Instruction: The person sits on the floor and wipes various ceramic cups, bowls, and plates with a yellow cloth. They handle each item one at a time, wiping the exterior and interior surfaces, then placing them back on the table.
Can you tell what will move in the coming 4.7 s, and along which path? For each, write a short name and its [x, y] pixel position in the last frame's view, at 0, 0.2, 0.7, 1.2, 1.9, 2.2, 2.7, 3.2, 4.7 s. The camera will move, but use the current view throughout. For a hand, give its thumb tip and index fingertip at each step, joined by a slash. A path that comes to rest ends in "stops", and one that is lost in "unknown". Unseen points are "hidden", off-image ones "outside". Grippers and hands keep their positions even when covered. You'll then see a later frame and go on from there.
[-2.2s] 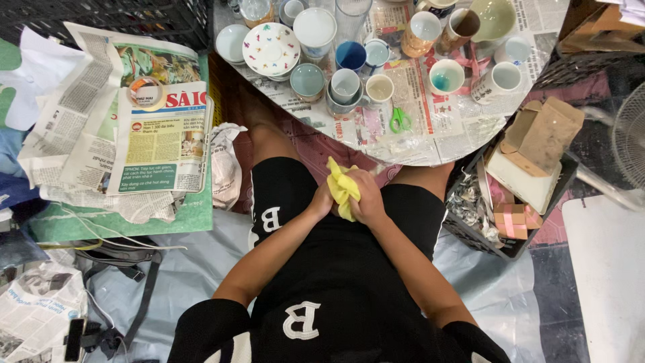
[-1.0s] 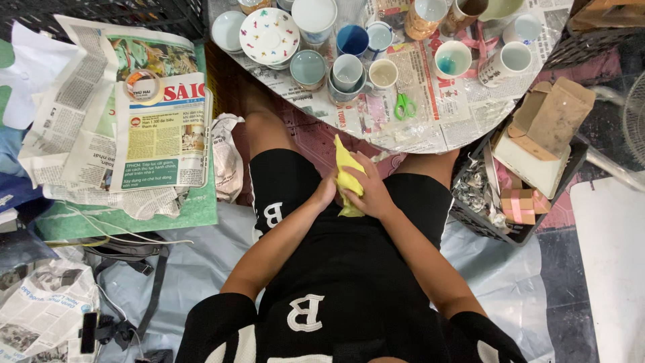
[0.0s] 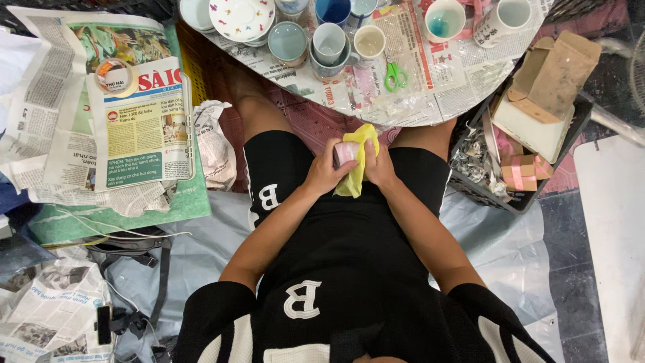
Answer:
left hand: [356, 163]/[342, 141] [356, 167]/[344, 140] [343, 154]/[341, 140] [338, 146]/[346, 147] [352, 161]/[348, 135] [351, 165]/[352, 138] [335, 143]/[346, 152] [346, 155]/[348, 150] [334, 153]/[337, 167]
right hand: [368, 140]/[356, 140] [373, 137]/[359, 144] [357, 151]/[354, 134] [356, 155]/[352, 138] [368, 138]/[360, 132] [372, 137]/[360, 135] [361, 153]/[358, 137] [369, 144]/[363, 132] [350, 161]/[349, 141]

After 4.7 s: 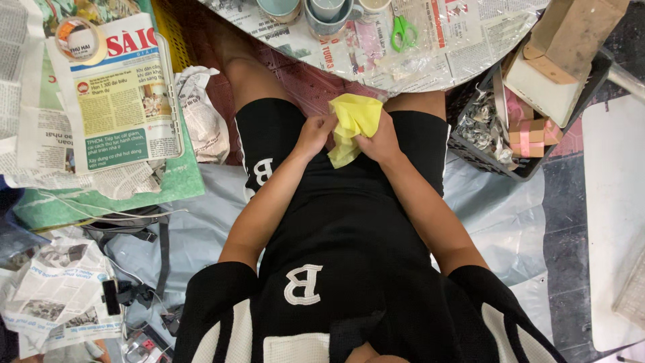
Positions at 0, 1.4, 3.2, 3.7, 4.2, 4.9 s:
yellow cloth: [353, 124] [365, 126] [369, 134] [363, 140] [360, 137] [357, 138]
small pink cup: hidden [349, 126] hidden hidden [419, 3] hidden
left hand: [335, 116]/[339, 131] [358, 144]/[354, 108] unknown
right hand: [354, 127]/[352, 105] [380, 105]/[359, 103] [411, 123]/[371, 109] [405, 128]/[370, 112] [385, 120]/[368, 114] [386, 116]/[368, 109]

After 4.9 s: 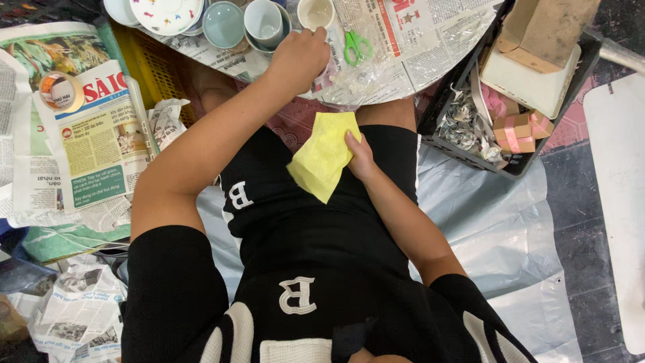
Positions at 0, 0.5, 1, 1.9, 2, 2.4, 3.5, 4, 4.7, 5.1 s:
yellow cloth: [324, 155] [330, 150] [337, 154] [401, 86] [349, 127] [296, 164] [323, 156] [319, 161] [306, 136] [326, 139]
small white bowl with turquoise center: hidden hidden outside [277, 145] [282, 150] [299, 162] [294, 162] [285, 167] [310, 163] [302, 158]
left hand: [307, 66]/[315, 56] [336, 65]/[342, 39] [412, 8]/outside [243, 148]/[278, 128] [252, 143]/[289, 137] [288, 148]/[307, 142] [296, 166]/[303, 143] [279, 176]/[297, 145] [298, 143]/[318, 144] [302, 157]/[308, 141]
right hand: [349, 132]/[332, 126] [362, 129]/[345, 119] [371, 136]/[354, 127] [422, 112]/[408, 93] [350, 131]/[349, 114] [302, 194]/[291, 179] [314, 155]/[305, 152] [314, 156]/[301, 152] [314, 173]/[310, 164] [318, 150]/[311, 149]

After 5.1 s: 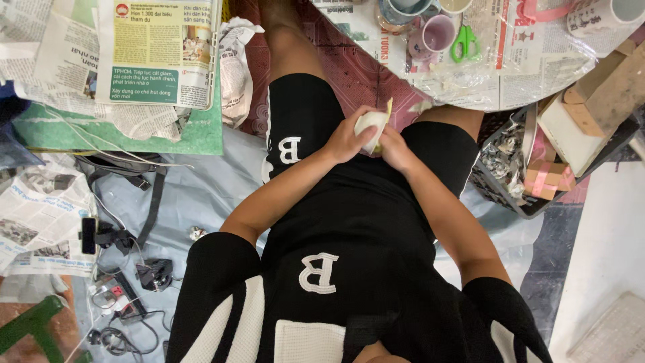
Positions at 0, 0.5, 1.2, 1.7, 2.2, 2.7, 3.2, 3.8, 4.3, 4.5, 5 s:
yellow cloth: [385, 121] [475, 124] [369, 144] [370, 178] [387, 177] [377, 169] [502, 54] [431, 97] [438, 101] [462, 103] [465, 102]
small white bowl with turquoise center: [371, 129] [364, 115] [370, 139] [375, 157] [386, 161] [375, 151] [495, 29] [448, 37] [447, 47] [460, 62] [468, 70]
left hand: [377, 128]/[380, 115] [344, 103]/[364, 95] [365, 119]/[381, 122] [381, 168]/[383, 143] [390, 177]/[389, 147] [375, 124]/[397, 138] [483, 79]/outside [442, 49]/[446, 33] [454, 60]/[447, 36] [452, 108]/[475, 40] [440, 111]/[484, 64]
right hand: [374, 129]/[364, 126] [506, 144]/[507, 124] [375, 152]/[374, 139] [362, 172]/[360, 160] [376, 179]/[376, 163] [382, 171]/[382, 161] [456, 38]/[451, 21] [434, 92]/[433, 69] [418, 96]/[423, 64] [429, 102]/[428, 81] [451, 89]/[441, 78]

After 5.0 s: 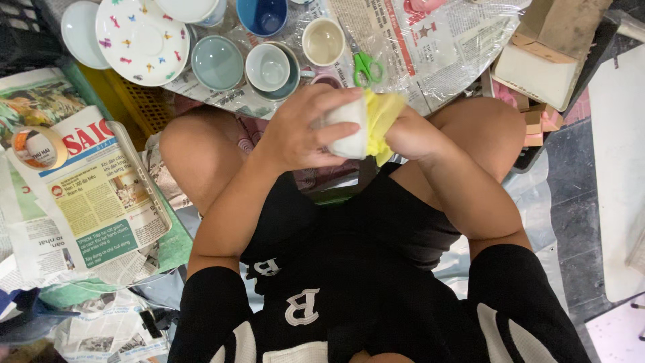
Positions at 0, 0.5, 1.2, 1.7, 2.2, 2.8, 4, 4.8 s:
yellow cloth: [382, 123] [530, 26] [639, 35] [634, 55] [614, 30] [499, 20] [280, 126] [323, 158]
small white bowl with turquoise center: [348, 126] [386, 108] [386, 5] outside stops
tall white cup with black calligraphy: hidden hidden hidden outside outside [281, 108] [260, 147] [256, 190]
left hand: [351, 156]/[352, 127] [375, 139]/[398, 70] [363, 35]/outside [486, 10]/outside [513, 1]/outside [238, 86]/[301, 70] [235, 126]/[256, 108] [260, 181]/[258, 142]
right hand: [360, 120]/[348, 106] [577, 6]/outside outside [642, 60]/[644, 20] [628, 38]/[631, 5] [551, 8]/outside [296, 149]/[287, 144] [321, 151]/[295, 142]

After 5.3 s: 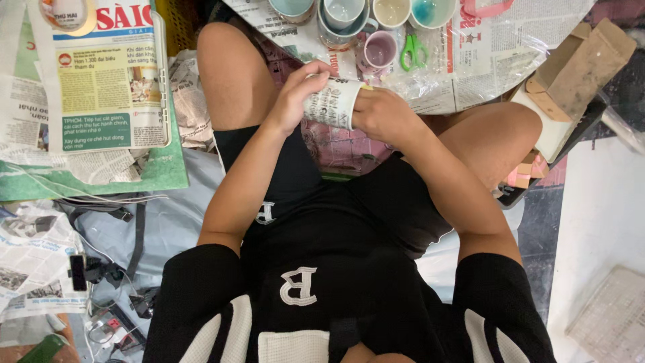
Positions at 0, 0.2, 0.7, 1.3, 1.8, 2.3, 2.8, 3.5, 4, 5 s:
yellow cloth: [367, 88] [370, 95] [377, 113] [404, 53] [336, 99] [346, 97] [344, 76] [346, 85] [354, 116] [355, 108]
tall white cup with black calligraphy: [332, 102] [332, 100] [342, 99] [296, 57] [319, 55] [338, 76] [330, 104] [336, 105] [341, 113] [339, 108]
left hand: [324, 77]/[336, 77] [325, 80]/[334, 77] [338, 110]/[337, 76] [279, 72]/[309, 41] [316, 78]/[352, 69] [344, 94]/[349, 55] [356, 115]/[333, 66] [348, 115]/[339, 85] [356, 131]/[340, 80] [353, 128]/[338, 85]
right hand: [355, 119]/[344, 113] [346, 121]/[331, 111] [358, 104]/[348, 97] [462, 41]/[449, 35] [384, 107]/[369, 80] [367, 132]/[383, 55] [348, 115]/[367, 60] [351, 117]/[366, 68] [356, 146]/[357, 100] [347, 139]/[358, 90]

